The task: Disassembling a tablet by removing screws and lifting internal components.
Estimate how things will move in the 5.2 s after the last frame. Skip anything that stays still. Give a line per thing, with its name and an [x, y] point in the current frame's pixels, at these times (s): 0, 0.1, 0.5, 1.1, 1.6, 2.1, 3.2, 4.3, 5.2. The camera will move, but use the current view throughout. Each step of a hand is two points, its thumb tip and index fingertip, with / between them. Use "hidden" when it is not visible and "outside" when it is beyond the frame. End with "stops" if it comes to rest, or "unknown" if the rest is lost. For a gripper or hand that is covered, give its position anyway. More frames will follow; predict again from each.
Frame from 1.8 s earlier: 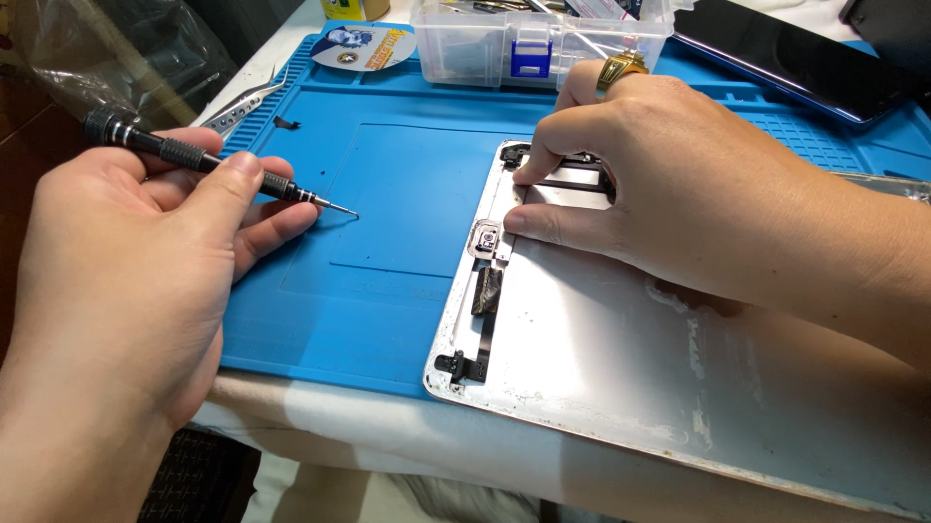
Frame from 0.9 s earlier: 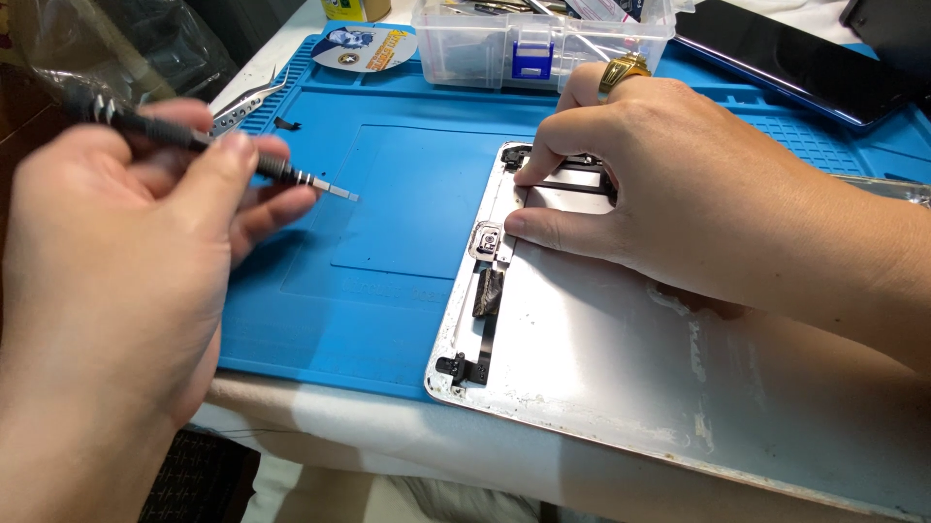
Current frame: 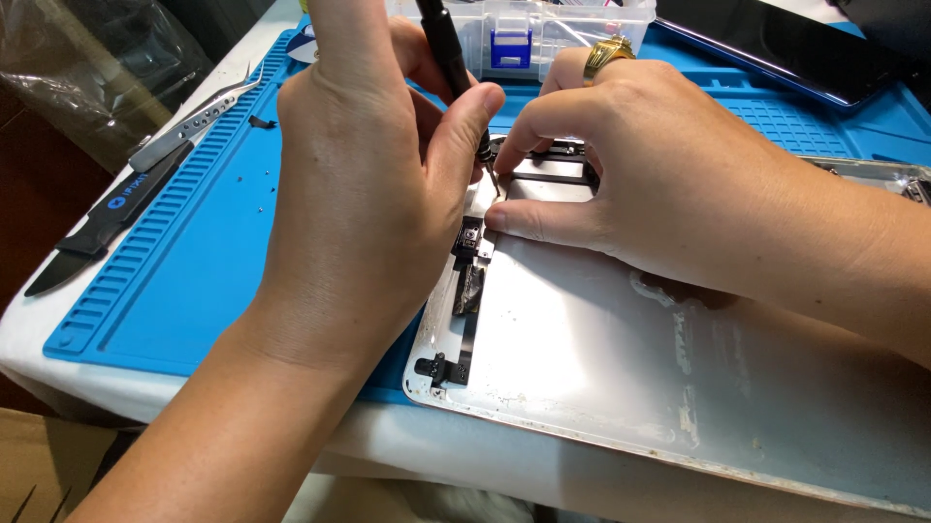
black precision screwdriver: [454, 73] [458, 75] [503, 59] [507, 105] [499, 14] [503, 24] [435, 53] [498, 45] [489, 46]
left hand: [490, 83]/[423, 5] [494, 90]/[434, 17] [498, 76]/[492, 10] outside/[522, 0] [553, 14]/outside [538, 16]/[500, 21] [449, 20]/outside [534, 62]/outside [517, 84]/outside

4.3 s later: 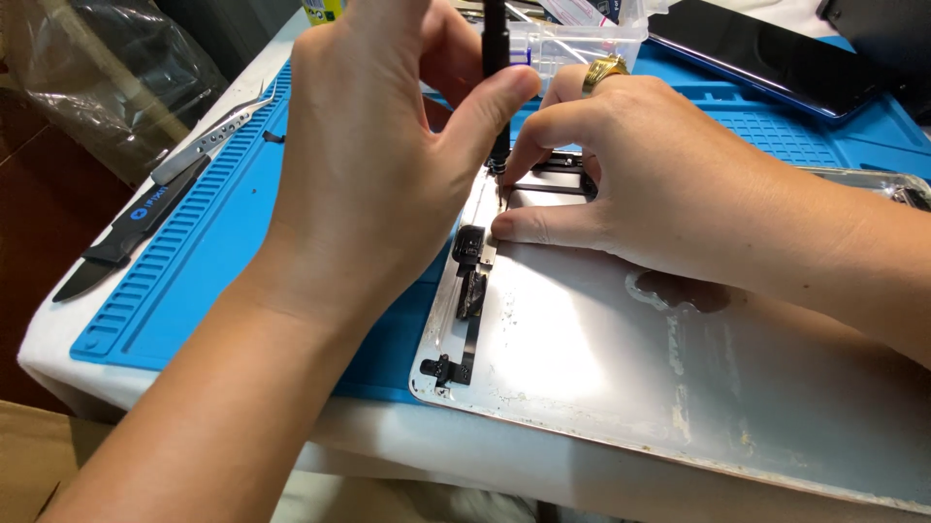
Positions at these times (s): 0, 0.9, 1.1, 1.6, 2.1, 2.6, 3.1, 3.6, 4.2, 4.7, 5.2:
black precision screwdriver: [496, 61] [488, 62] [491, 63] [486, 71] [471, 63] [447, 76] [454, 79] [481, 77] [474, 78] [461, 75] [392, 63]
left hand: [529, 76]/[491, 12] [514, 96]/outside [497, 90]/outside [507, 99]/outside [499, 115]/outside [474, 119]/outside [479, 124]/outside [485, 141]/outside [496, 131]/outside [494, 123]/outside [435, 98]/outside

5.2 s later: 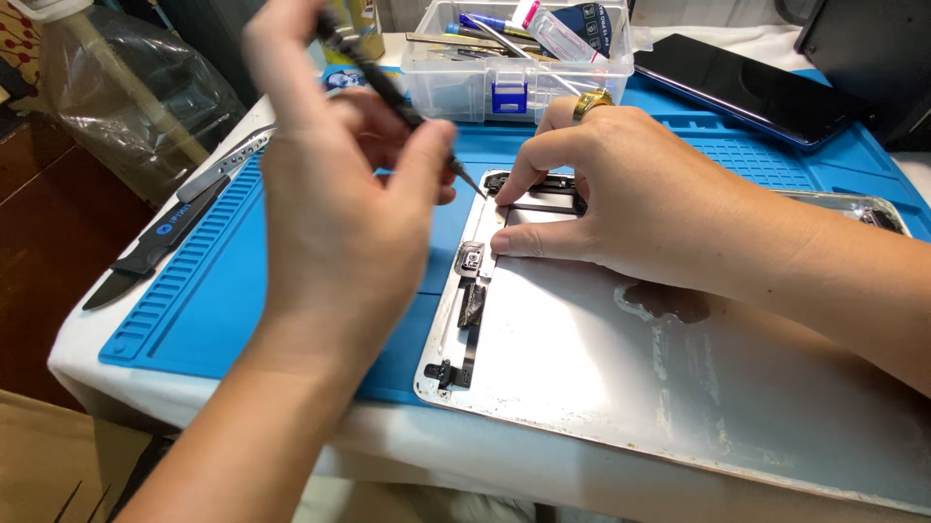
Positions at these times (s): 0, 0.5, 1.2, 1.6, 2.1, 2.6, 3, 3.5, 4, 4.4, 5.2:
black precision screwdriver: [396, 102] [296, 177] [304, 181] [306, 182] [350, 143] [425, 163] [455, 165] [456, 166] [457, 164] [466, 160] [467, 165]
left hand: [434, 130]/[331, 0] [315, 184]/[201, 127] [346, 182]/[232, 95] [347, 186]/[236, 93] [398, 144]/[276, 15] [473, 191]/[373, 27] [479, 206]/[420, 18] [495, 172]/[478, 20] [493, 155]/outside [501, 166]/[479, 5] [484, 163]/outside

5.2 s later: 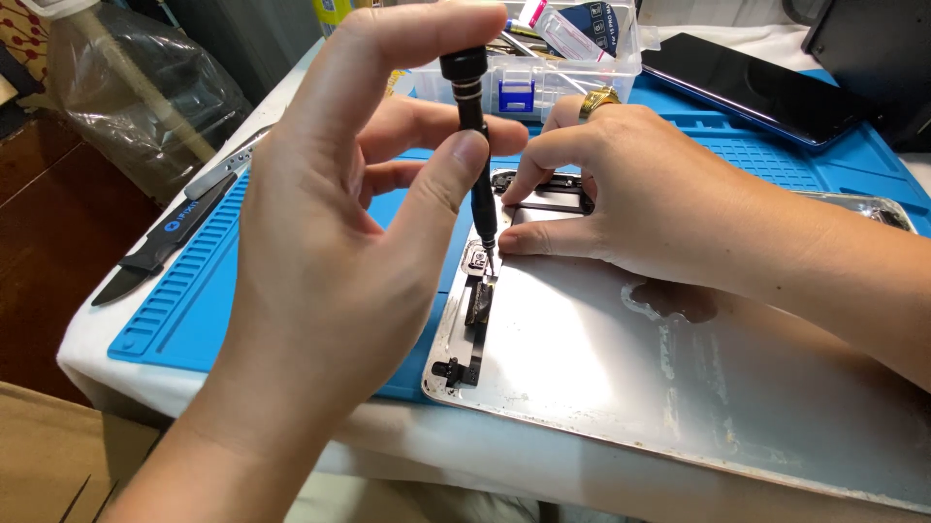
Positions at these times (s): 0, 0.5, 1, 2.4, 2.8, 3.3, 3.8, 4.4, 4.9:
black precision screwdriver: [477, 160] [476, 160] [480, 164] [167, 155] [328, 123] [392, 143] [402, 144] [407, 142] [426, 91]
left hand: [493, 158]/outside [512, 178]/[482, 16] [527, 187]/[502, 23] [156, 147]/[65, 72] [328, 94]/[243, 42] [384, 134]/[327, 60] [397, 139]/[335, 59] [401, 136]/[344, 56] [446, 79]/outside
right hand: [509, 253]/[524, 216] [513, 252]/[526, 218] [507, 255]/[522, 219] [505, 244]/[518, 204] [512, 220]/[523, 203] [511, 216]/[518, 204] [517, 221]/[525, 215] [519, 218]/[531, 212] [529, 214]/[531, 197]

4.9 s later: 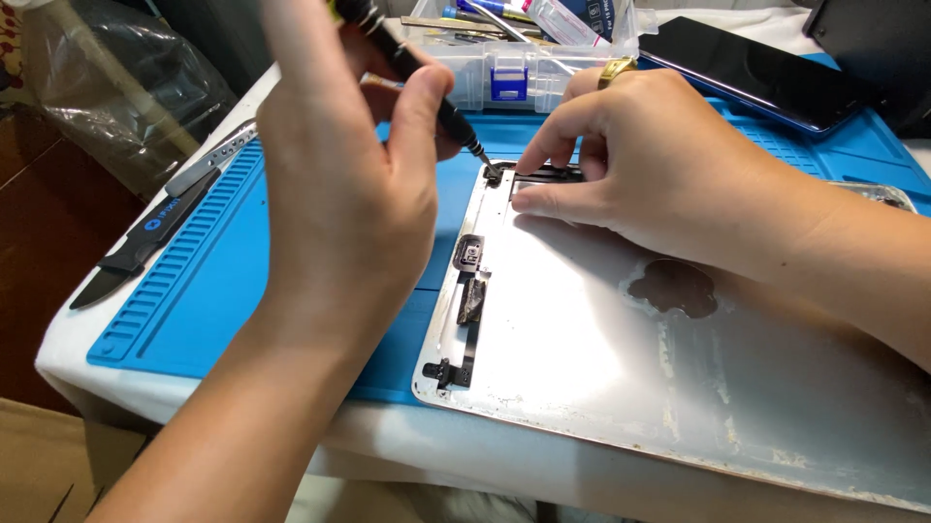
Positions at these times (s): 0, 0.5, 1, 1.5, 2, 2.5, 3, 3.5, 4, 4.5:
black precision screwdriver: [415, 76] [454, 71] [494, 73] [504, 71] [500, 70] [500, 63] [503, 56] [466, 53] [187, 167] [219, 177]
silver tablet back housing: [669, 312] [667, 314] [666, 314] [666, 314] [666, 314] [666, 314] [666, 314] [666, 314] [678, 329] [693, 342]
left hand: [436, 63]/outside [481, 60]/outside [514, 57]/[496, 14] [516, 27]/[514, 23] [507, 7]/outside outside [544, 33]/outside [483, 42]/outside [191, 159]/[79, 47] [247, 180]/[135, 54]
right hand: [524, 205]/[526, 188] [523, 204]/[518, 177] [522, 204]/[518, 181] [521, 204]/[522, 181] [523, 203]/[521, 174] [522, 207]/[519, 181] [526, 209]/[524, 184] [526, 217]/[518, 186] [539, 229]/[510, 213] [545, 237]/[517, 231]

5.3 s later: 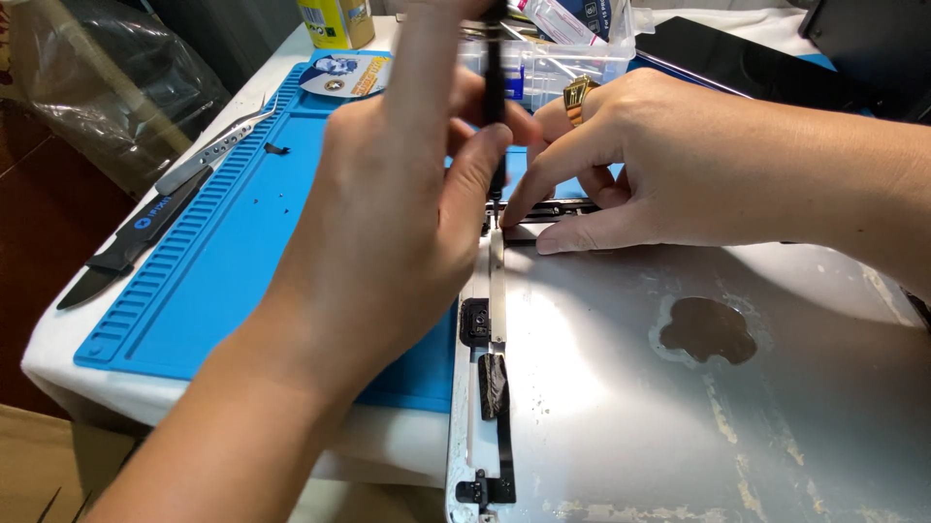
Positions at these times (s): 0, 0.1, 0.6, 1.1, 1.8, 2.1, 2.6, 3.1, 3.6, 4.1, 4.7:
black precision screwdriver: [495, 94] [494, 98] [488, 101] [473, 104] [448, 103] [426, 120] [440, 140] [502, 149] [497, 143] [477, 140] [487, 146]
left hand: [506, 139]/outside [512, 132]/outside [512, 134]/outside [496, 121]/outside [478, 125]/outside [445, 141]/outside [461, 157]/outside [520, 192]/[502, 3] [510, 140]/outside [526, 108]/[479, 3] [483, 115]/[496, 13]

